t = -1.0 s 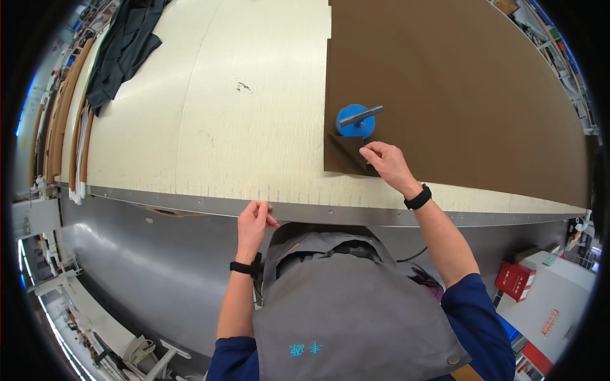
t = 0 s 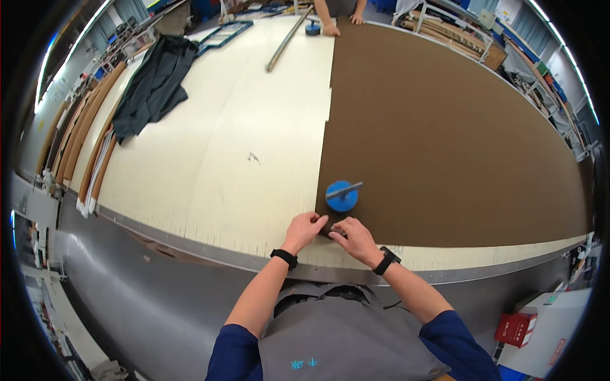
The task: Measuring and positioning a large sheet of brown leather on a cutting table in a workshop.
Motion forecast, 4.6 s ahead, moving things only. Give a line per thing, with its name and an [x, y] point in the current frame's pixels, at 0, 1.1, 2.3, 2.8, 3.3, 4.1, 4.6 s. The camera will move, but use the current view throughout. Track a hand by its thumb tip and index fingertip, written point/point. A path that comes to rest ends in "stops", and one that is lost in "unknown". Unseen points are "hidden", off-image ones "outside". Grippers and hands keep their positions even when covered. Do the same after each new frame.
blue round weight with metal handle: [341, 196] [367, 227] [341, 211] [344, 204] hidden hidden hidden
large brown leather sheet: [443, 143] [435, 139] [491, 117] stops
left hand: [325, 217]/[317, 223] [319, 216]/[315, 224] [313, 235]/[313, 209] [310, 236]/[307, 223] [429, 304]/[431, 297] [514, 296]/[518, 291] [540, 289]/[541, 285]
right hand: [334, 235]/[337, 229] [371, 225]/[377, 224] [352, 213]/[364, 202] [389, 322]/[400, 319] [416, 331]/[420, 327] [443, 348]/[435, 349] [462, 333]/[456, 336]

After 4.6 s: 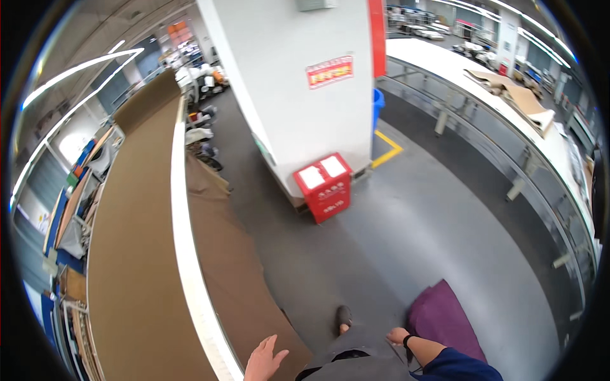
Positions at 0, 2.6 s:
left hand: [287, 349]/[275, 333] [195, 108]/[192, 107]
right hand: [389, 340]/[395, 343] [254, 133]/[254, 136]

